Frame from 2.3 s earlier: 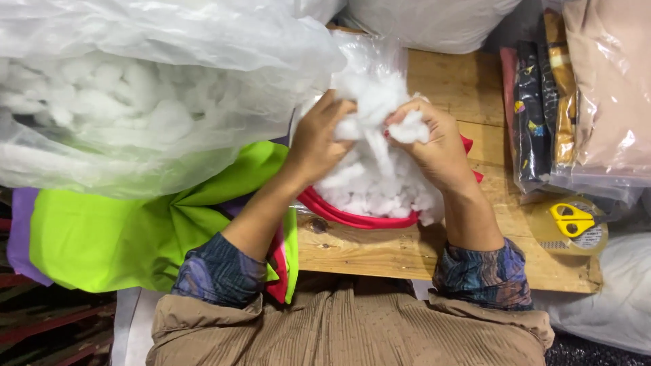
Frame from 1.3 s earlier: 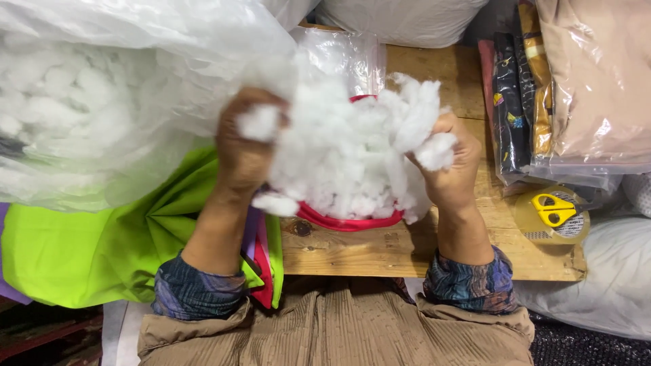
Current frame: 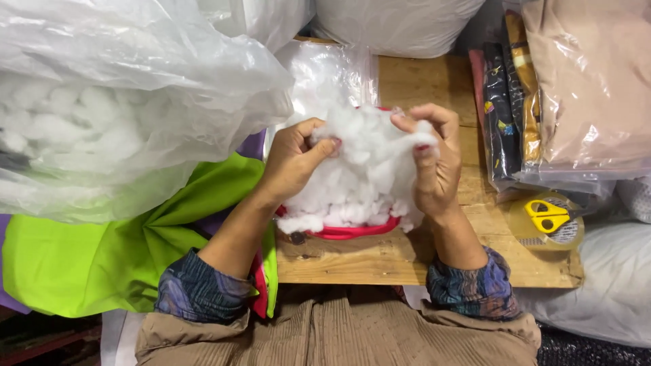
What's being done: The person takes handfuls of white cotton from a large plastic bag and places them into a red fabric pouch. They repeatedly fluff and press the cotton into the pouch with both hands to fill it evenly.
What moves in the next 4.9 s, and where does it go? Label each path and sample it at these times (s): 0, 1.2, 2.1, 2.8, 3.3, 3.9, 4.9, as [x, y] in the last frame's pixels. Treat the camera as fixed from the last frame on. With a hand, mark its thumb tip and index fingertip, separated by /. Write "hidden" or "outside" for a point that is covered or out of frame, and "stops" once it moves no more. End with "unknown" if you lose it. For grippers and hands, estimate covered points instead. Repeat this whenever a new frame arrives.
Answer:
handful of white cotton: [366, 137] [357, 138] [346, 161] [349, 154] [348, 161] [345, 160] [356, 171]
left hand: [337, 143]/[339, 137] [343, 154]/[339, 106] [360, 181]/[359, 155] [353, 178]/[347, 169] [355, 177]/[355, 171] [359, 170]/[355, 163] [361, 192]/[360, 184]
right hand: [425, 144]/[394, 117] [388, 148]/[398, 128] [363, 175]/[366, 166] [408, 164]/[410, 158] [396, 162]/[403, 153] [357, 176]/[361, 151] [373, 174]/[377, 169]

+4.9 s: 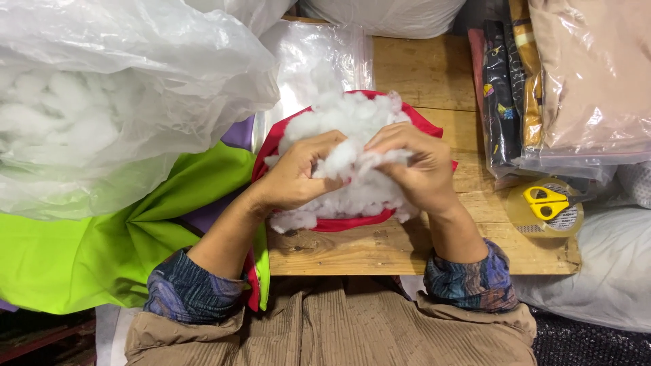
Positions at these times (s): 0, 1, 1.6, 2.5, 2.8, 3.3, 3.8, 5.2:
handful of white cotton: [349, 160] [360, 154] [353, 152] [356, 147] [333, 148] [351, 158] [353, 151] [367, 158]
left hand: [354, 181]/[353, 173] [354, 165]/[352, 168] [331, 137]/[339, 147] [343, 154]/[346, 157] [339, 147]/[340, 150] [348, 176]/[341, 137] [348, 153]/[350, 149] [354, 164]/[353, 157]
right hand: [366, 163]/[371, 157] [384, 150]/[388, 143] [372, 164]/[381, 160] [426, 128]/[434, 124] [515, 143]/[525, 110] [378, 156]/[370, 145] [367, 153]/[369, 151] [385, 163]/[388, 151]

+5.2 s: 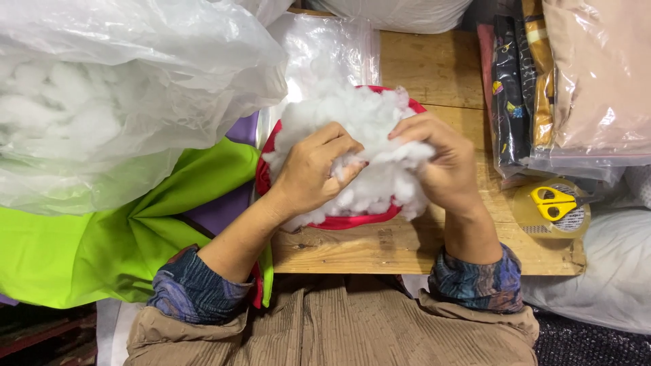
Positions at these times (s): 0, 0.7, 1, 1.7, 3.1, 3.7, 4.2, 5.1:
handful of white cotton: [374, 156] [367, 151] [363, 152] [352, 136] [348, 137] [352, 135] [345, 134] [357, 144]
left hand: [361, 161]/[360, 154] [352, 145]/[351, 138] [353, 151]/[359, 144] [349, 140]/[349, 133] [358, 149]/[350, 130] [347, 140]/[345, 132] [342, 136]/[340, 131] [350, 142]/[350, 143]
right hand: [393, 161]/[395, 149] [467, 154]/[467, 123] [376, 156]/[396, 112] [374, 157]/[393, 119] [355, 157]/[356, 164] [386, 150]/[389, 151] [490, 130]/[500, 118] [390, 159]/[398, 152]

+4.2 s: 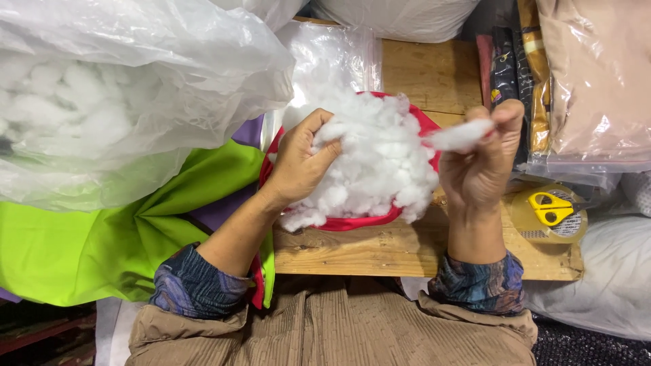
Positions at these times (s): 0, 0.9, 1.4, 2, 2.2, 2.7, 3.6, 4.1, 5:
handful of white cotton: [348, 137] [359, 147] [354, 145] [351, 159] [352, 160] [358, 155] [369, 153] [367, 155] [392, 138]
left hand: [345, 139]/[343, 134] [352, 144]/[352, 145] [355, 150]/[351, 147] [362, 166]/[352, 146] [362, 171]/[357, 130] [361, 164]/[362, 153] [356, 148]/[360, 153] [369, 175]/[370, 166] [338, 162]/[352, 130]
right hand: [488, 135]/[498, 123] [391, 162]/[399, 155] [475, 131]/[484, 131] [381, 160]/[373, 155] [361, 172]/[368, 152] [373, 161]/[378, 153] [431, 154]/[434, 141] [406, 142]/[430, 136] [449, 136]/[465, 131]

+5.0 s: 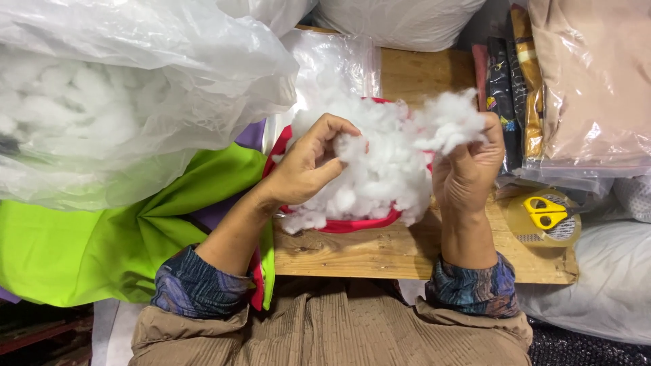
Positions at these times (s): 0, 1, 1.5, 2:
handful of white cotton: [392, 140] [378, 145] [366, 155] [381, 144]
left hand: [339, 163]/[353, 132] [358, 162]/[352, 155] [363, 168]/[354, 161] [357, 160]/[352, 154]
right hand: [447, 139]/[462, 134] [423, 142]/[432, 140] [376, 164]/[382, 148] [429, 147]/[442, 134]

